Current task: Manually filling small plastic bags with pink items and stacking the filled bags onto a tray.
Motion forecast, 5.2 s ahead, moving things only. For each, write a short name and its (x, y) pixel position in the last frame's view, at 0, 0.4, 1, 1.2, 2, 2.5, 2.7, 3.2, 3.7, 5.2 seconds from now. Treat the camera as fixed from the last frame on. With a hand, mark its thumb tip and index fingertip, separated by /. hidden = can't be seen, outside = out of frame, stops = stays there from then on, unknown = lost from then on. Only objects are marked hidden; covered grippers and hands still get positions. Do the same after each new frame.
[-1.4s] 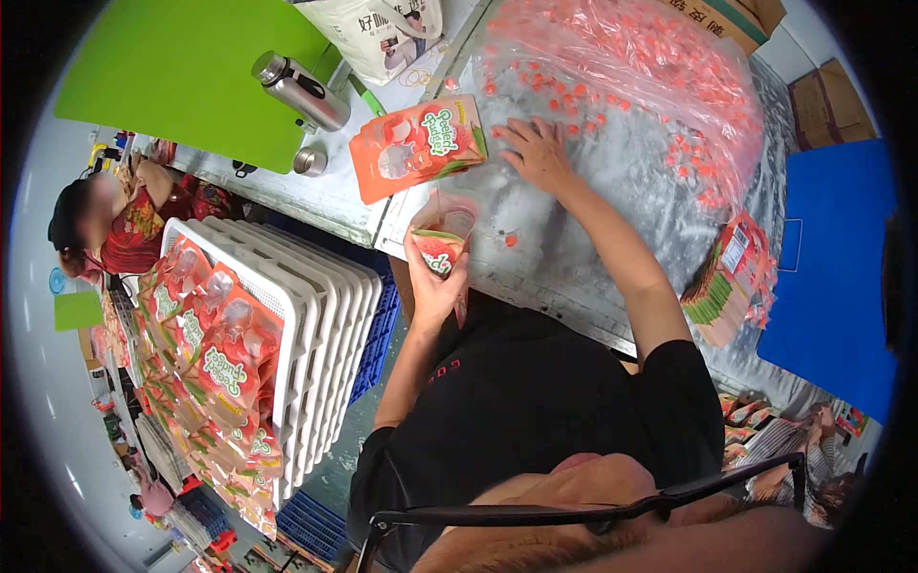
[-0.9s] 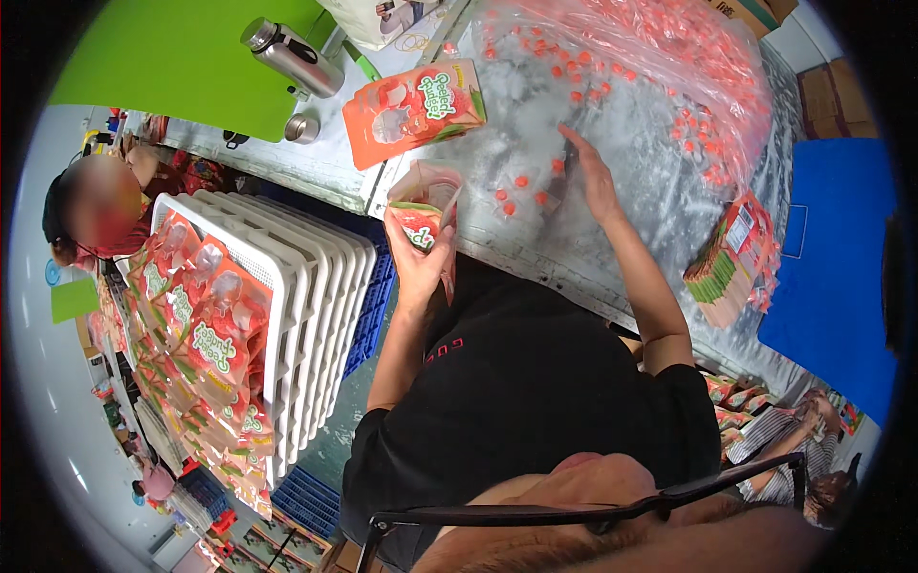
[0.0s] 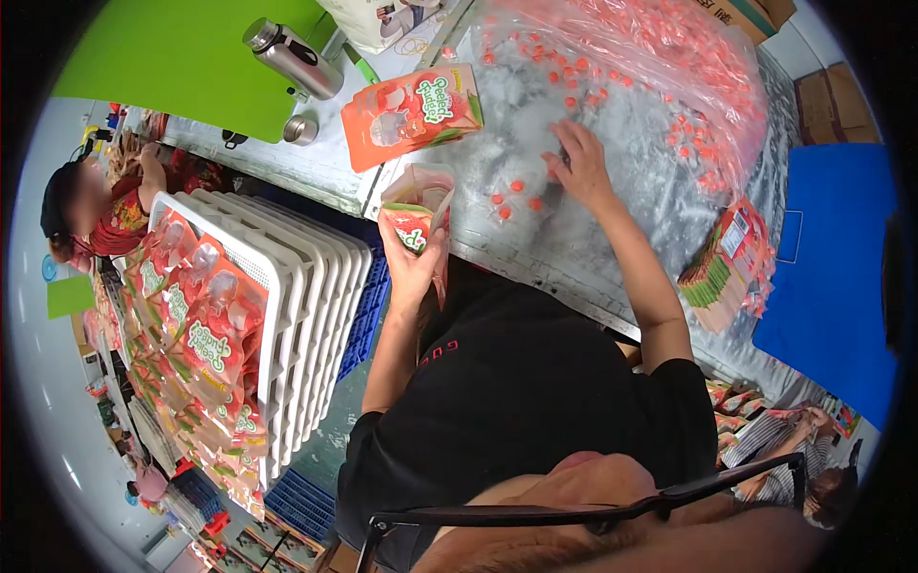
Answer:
open red printed candy pouch: (416, 218) (418, 216) (431, 218) (444, 215) (475, 203) (497, 190) (487, 189) (464, 199) (443, 212) (473, 205)
handful of pink wrapped candies: (515, 201) (515, 201) (498, 194) (508, 190) (510, 159) hidden hidden hidden hidden hidden
handful of pink wrapped candies: hidden hidden hidden hidden hidden (575, 75) (580, 81) (566, 143) (553, 199) (556, 188)
left hand: (440, 232)/(395, 198) (443, 232)/(399, 197) (448, 235)/(406, 196) (450, 239)/(421, 187) (492, 230)/(466, 173) (508, 213)/(467, 156) (502, 213)/(456, 160) (488, 220)/(444, 174) (470, 229)/(419, 187) (484, 228)/(448, 177)
right hand: (543, 154)/(555, 122) (534, 168)/(544, 134) (491, 208)/(485, 190) (500, 194)/(500, 182) (514, 144)/(493, 140) (568, 126)/(533, 116) (558, 100)/(563, 81) (585, 141)/(597, 109) (586, 183)/(599, 143) (541, 179)/(545, 176)

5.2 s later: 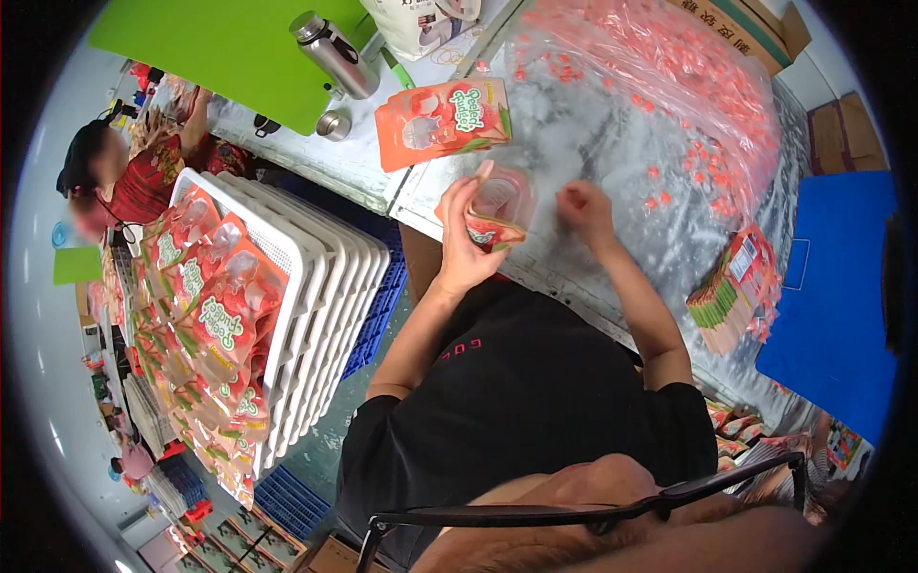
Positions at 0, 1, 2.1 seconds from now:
open red printed candy pouch: (496, 212) (511, 198) (513, 207)
left hand: (504, 235)/(474, 182) (538, 247)/(469, 169) (514, 219)/(497, 188)
right hand: (560, 194)/(564, 191) (551, 230)/(544, 209) (555, 193)/(550, 168)

